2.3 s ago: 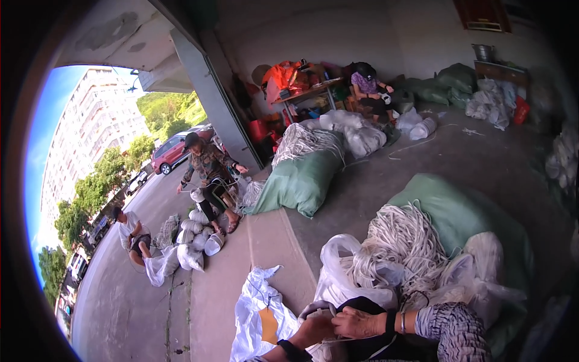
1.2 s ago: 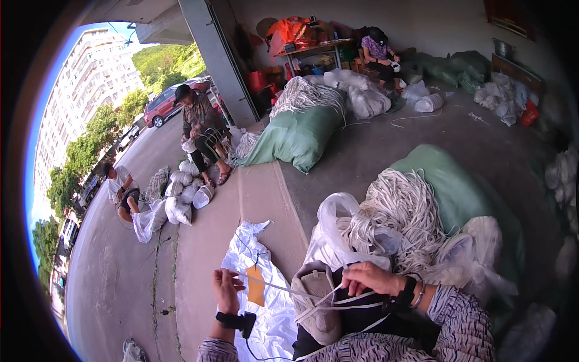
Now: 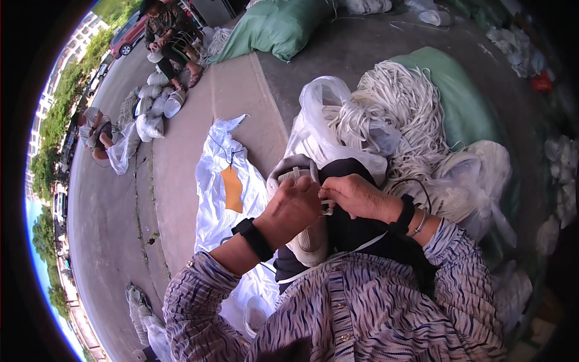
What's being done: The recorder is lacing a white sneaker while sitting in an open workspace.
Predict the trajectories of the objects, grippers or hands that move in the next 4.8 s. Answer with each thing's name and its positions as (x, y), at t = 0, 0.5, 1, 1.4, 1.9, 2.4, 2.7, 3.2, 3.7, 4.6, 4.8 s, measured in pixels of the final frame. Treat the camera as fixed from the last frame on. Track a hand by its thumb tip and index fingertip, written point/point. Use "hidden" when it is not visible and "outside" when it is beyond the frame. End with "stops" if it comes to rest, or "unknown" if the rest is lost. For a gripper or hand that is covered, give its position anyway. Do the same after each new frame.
white sneaker: (303, 217) (301, 211) (301, 210) (300, 212) (299, 212) (299, 211) (299, 211) (299, 211) (305, 211) (300, 211) (296, 207)
white shoelace: (325, 205) (310, 210) (311, 208) (306, 214) (303, 214) (299, 212) (299, 211) (304, 214) (317, 217) (304, 218) (296, 220)
left hand: (310, 210)/(310, 205) (283, 211)/(280, 209) (295, 222)/(290, 212) (287, 229)/(279, 229) (277, 215)/(274, 219) (216, 195)/(218, 189) (209, 207)/(214, 202) (220, 225)/(222, 215) (302, 214)/(297, 210) (271, 216)/(272, 206) (277, 222)/(284, 225)
right hand: (326, 191)/(327, 198) (329, 180)/(327, 191) (386, 150)/(385, 151) (330, 217)/(330, 209) (325, 209)/(322, 205) (327, 214)/(320, 213) (332, 191)/(332, 189) (373, 177)/(371, 173) (332, 218)/(335, 215) (328, 208)/(329, 206) (312, 263)/(283, 247)

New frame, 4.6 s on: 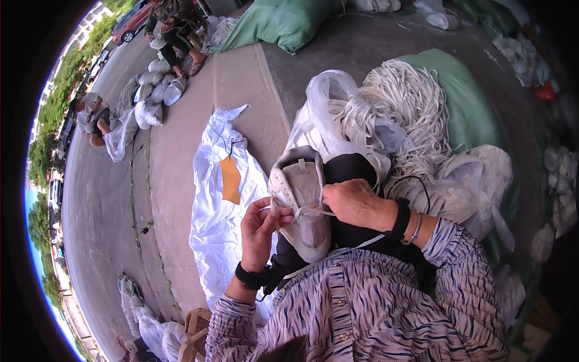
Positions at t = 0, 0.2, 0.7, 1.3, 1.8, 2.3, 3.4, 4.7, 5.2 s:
white sneaker: (302, 204) (298, 200) (304, 203) (305, 206) (303, 211) (305, 212) (304, 216) (305, 204) (302, 203)
white shoelace: (306, 211) (298, 213) (312, 209) (312, 211) (312, 212) (310, 203) (295, 210) (319, 201) (312, 199)
left hand: (272, 208)/(273, 197) (279, 214)/(285, 218) (290, 209)/(291, 215) (290, 203)/(290, 194) (303, 208)/(302, 203) (309, 200)/(307, 194) (323, 211)/(322, 182) (301, 213)/(297, 208) (284, 203)/(282, 201)
right hand: (331, 202)/(332, 200) (317, 257)/(288, 240) outside (329, 199)/(320, 192) (327, 197)/(329, 195) (323, 196)/(323, 194) (315, 185)/(314, 206) (324, 179)/(328, 182) (388, 133)/(384, 137)

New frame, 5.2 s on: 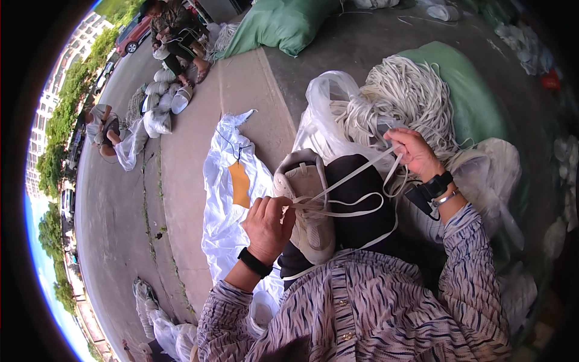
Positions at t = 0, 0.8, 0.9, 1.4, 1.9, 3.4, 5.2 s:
white shoelace: (315, 203) (308, 205) (307, 205) (308, 204) (312, 207) (309, 209) (316, 215)
left hand: (287, 207)/(285, 205) (265, 204)/(264, 207) (246, 196)/(249, 199) (135, 204)/(136, 200) (200, 216)/(208, 213) (281, 213)/(285, 215) (298, 202)/(297, 199)
right hand: (390, 132)/(386, 137) (337, 213)/(341, 221) (342, 210)/(345, 216) (334, 172)/(332, 171) (390, 172)/(389, 178) (332, 201)/(337, 196) (327, 200)/(321, 195)

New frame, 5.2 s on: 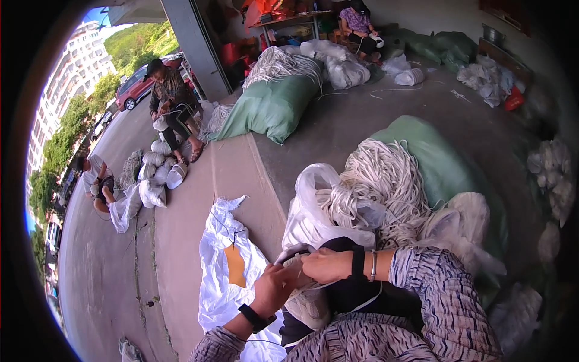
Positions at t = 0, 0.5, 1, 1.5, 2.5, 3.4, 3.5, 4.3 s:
white sneaker: (303, 290) (305, 284) (307, 286) (309, 284) (294, 272) (304, 283) stops
white shoelace: (310, 288) (312, 283) (315, 282) (322, 276) (306, 281) (309, 283) (309, 283) (307, 278)
left hand: (295, 278)/(294, 276) (292, 276)/(293, 272) (297, 276)/(300, 271) (307, 276)/(309, 270) (335, 314)/(343, 307) (298, 276)/(296, 270) (298, 276)/(296, 270) (296, 280)/(292, 280)
right hand: (319, 275)/(314, 271) (317, 248)/(314, 251) (316, 256)/(308, 258) (321, 243)/(317, 244) (312, 259)/(311, 257) (314, 268)/(315, 266) (313, 268)/(315, 266) (317, 281)/(329, 276)

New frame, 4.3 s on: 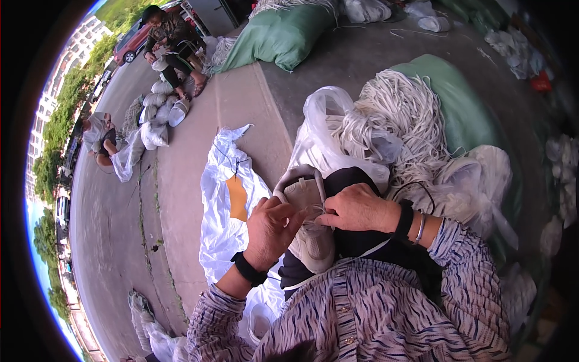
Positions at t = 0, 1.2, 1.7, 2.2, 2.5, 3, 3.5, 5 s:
left hand: (299, 216)/(294, 216) (311, 224)/(304, 218) (298, 229)/(295, 223) (284, 215)/(278, 212) (287, 222)/(278, 222) (234, 200)/(233, 196) (222, 207)/(223, 206) (265, 220)/(264, 206)
right hand: (322, 218)/(337, 214) (343, 186)/(337, 181) (352, 181)/(354, 179) (395, 170)/(397, 165) (324, 220)/(324, 211) (339, 219)/(335, 213) (334, 202)/(335, 197) (321, 202)/(326, 201)

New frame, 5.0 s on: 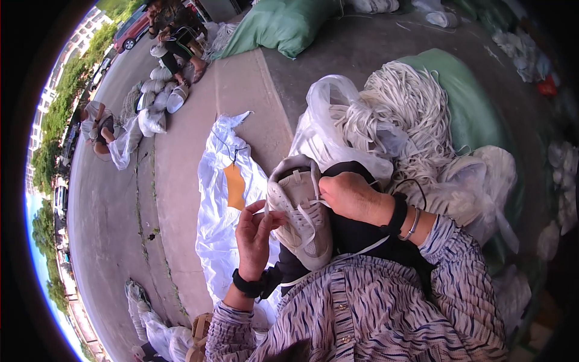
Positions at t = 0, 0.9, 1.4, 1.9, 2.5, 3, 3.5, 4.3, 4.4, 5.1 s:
white shoelace: (306, 214) (307, 212) (307, 213) (306, 217) (327, 203) (328, 197) (303, 221) (323, 199) (320, 209) (321, 196)
left hand: (264, 213)/(263, 199) (286, 213)/(281, 214) (290, 207)/(289, 204) (287, 215)/(292, 204) (317, 218)/(318, 211) (312, 208)/(307, 192) (285, 216)/(282, 206) (305, 215)/(301, 202) (299, 214)/(295, 204) (275, 185)/(281, 177)
right hand: (323, 196)/(328, 194) (330, 196)/(329, 194) (324, 192)/(321, 190) (323, 199)/(326, 196) (333, 171)/(340, 163) (552, 84)/(549, 72) (316, 193)/(311, 190) (331, 182)/(339, 183) (331, 207)/(339, 213) (558, 100)/(561, 113)

